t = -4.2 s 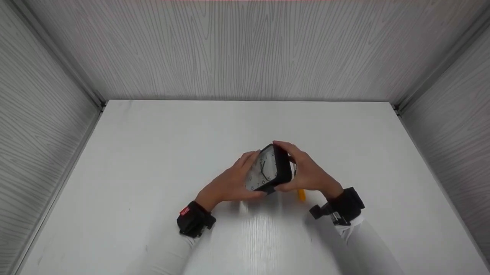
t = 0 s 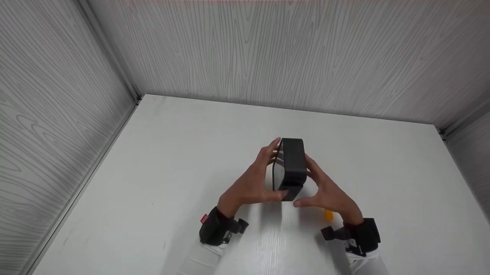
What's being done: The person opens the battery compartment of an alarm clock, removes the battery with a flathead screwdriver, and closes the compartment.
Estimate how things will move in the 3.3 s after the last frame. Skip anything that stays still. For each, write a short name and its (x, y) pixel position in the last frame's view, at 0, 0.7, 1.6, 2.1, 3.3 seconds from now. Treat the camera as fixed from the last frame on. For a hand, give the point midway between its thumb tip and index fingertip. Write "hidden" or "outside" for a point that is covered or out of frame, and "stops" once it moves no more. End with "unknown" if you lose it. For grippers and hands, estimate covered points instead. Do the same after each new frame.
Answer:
black square alarm clock: (289, 169) (291, 170) (294, 168) (292, 173) (285, 180)
left hand: (281, 162) (281, 163) (275, 160) (274, 160) (268, 170)

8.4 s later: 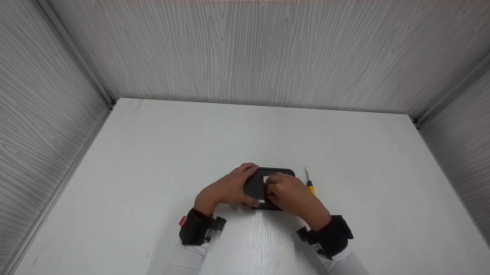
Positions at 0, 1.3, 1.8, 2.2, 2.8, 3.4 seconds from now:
right hand: (265, 192) (266, 191) (266, 191) (266, 191) (267, 189) (278, 183)

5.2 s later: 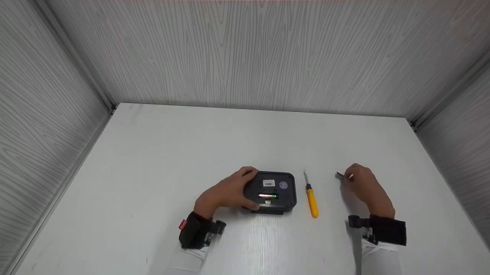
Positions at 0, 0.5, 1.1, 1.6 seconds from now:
right hand: (341, 177) (343, 178) (331, 177) (308, 191)

